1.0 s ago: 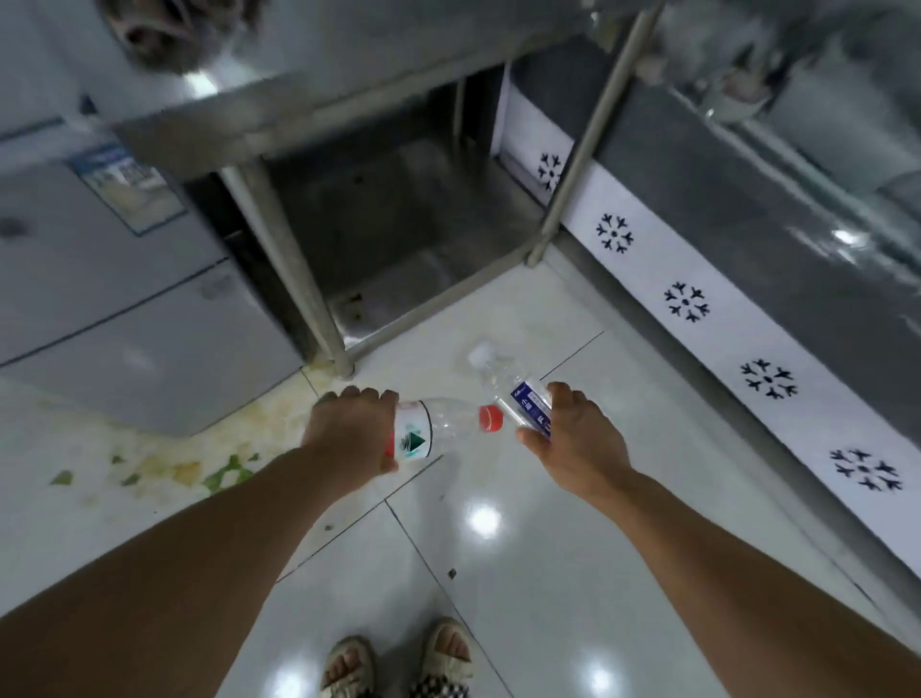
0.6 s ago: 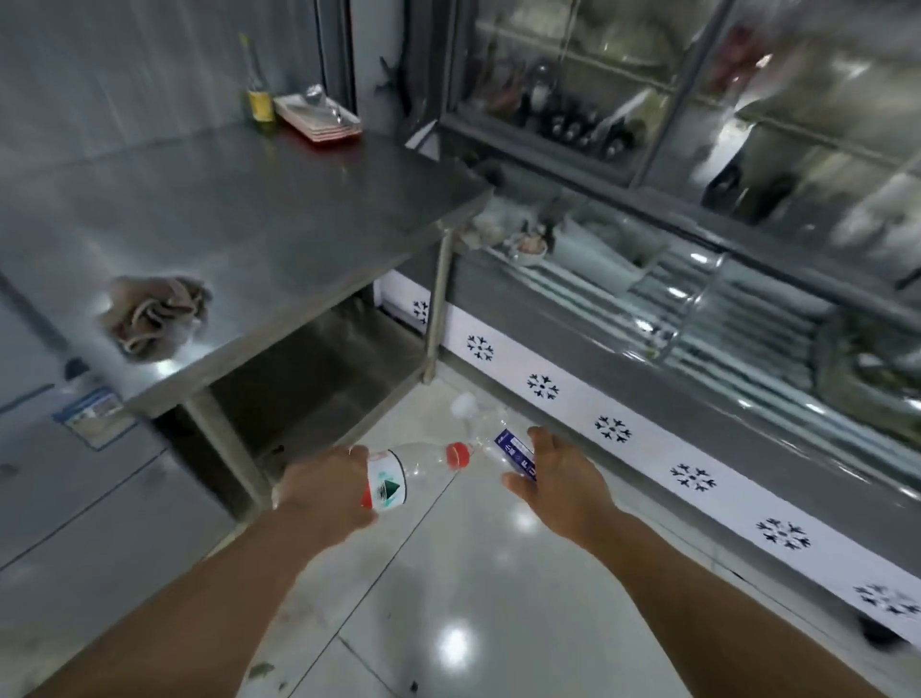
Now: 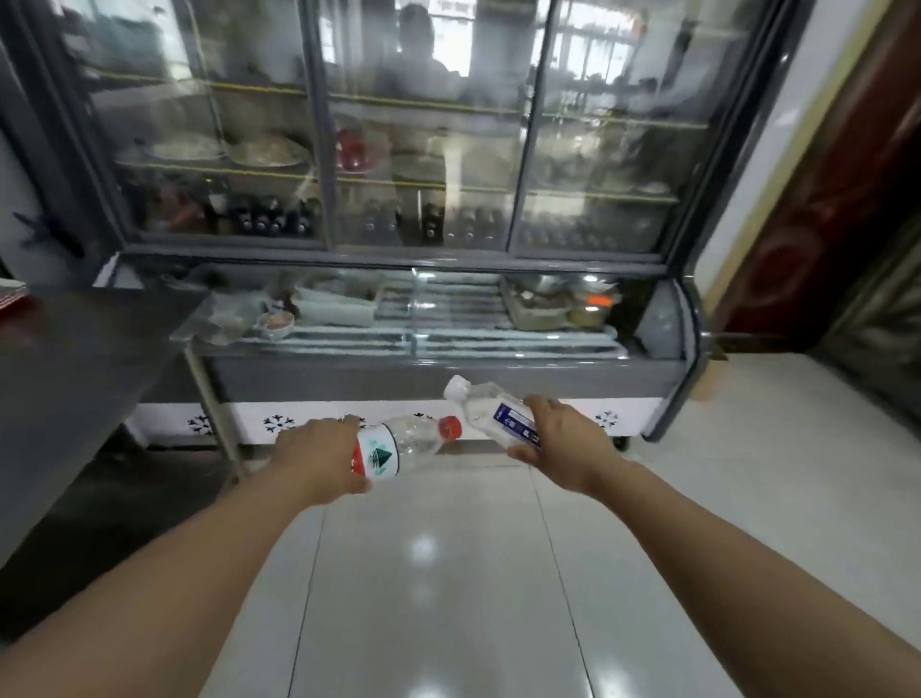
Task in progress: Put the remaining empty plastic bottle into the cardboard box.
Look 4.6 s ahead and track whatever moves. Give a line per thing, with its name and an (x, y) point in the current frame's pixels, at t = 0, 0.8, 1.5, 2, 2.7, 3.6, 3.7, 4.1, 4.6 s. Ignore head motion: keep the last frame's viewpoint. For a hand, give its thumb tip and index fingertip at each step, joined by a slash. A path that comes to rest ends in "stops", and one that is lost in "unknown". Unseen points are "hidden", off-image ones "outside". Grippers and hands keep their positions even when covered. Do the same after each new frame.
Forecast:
clear plastic bottle with red cap and red-white label: (386, 448) (837, 503) outside outside outside outside outside (899, 251) (847, 237)
clear plastic bottle with white cap and blue label: (509, 420) outside outside outside outside outside outside outside (877, 221)
left hand: (372, 477)/(353, 433) (821, 522)/(801, 457) outside outside outside outside outside (903, 257)/(885, 244) (852, 243)/(836, 231)
right hand: (505, 442)/(523, 397) outside outside outside outside outside outside outside (883, 225)/(873, 215)

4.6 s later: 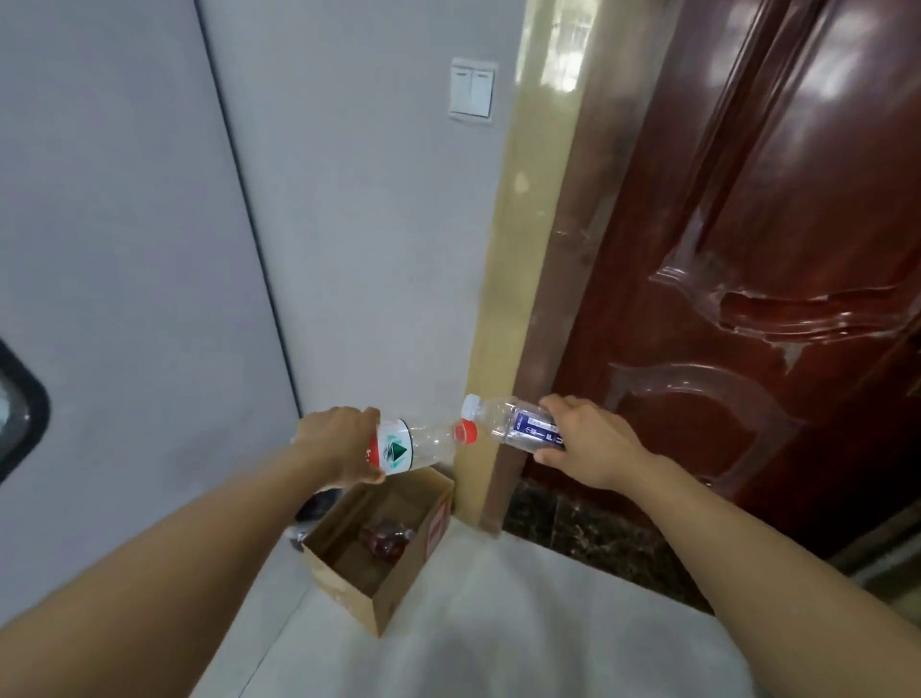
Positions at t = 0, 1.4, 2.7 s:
clear plastic bottle with red cap and red-white label: (401, 446) (338, 476) (367, 552)
clear plastic bottle with white cap and blue label: (528, 427) (391, 411) (393, 512)
left hand: (382, 471)/(377, 418) (349, 489)/(314, 488) (381, 556)/(357, 568)
right hand: (531, 446)/(540, 404) (397, 416)/(389, 399) (400, 521)/(394, 505)

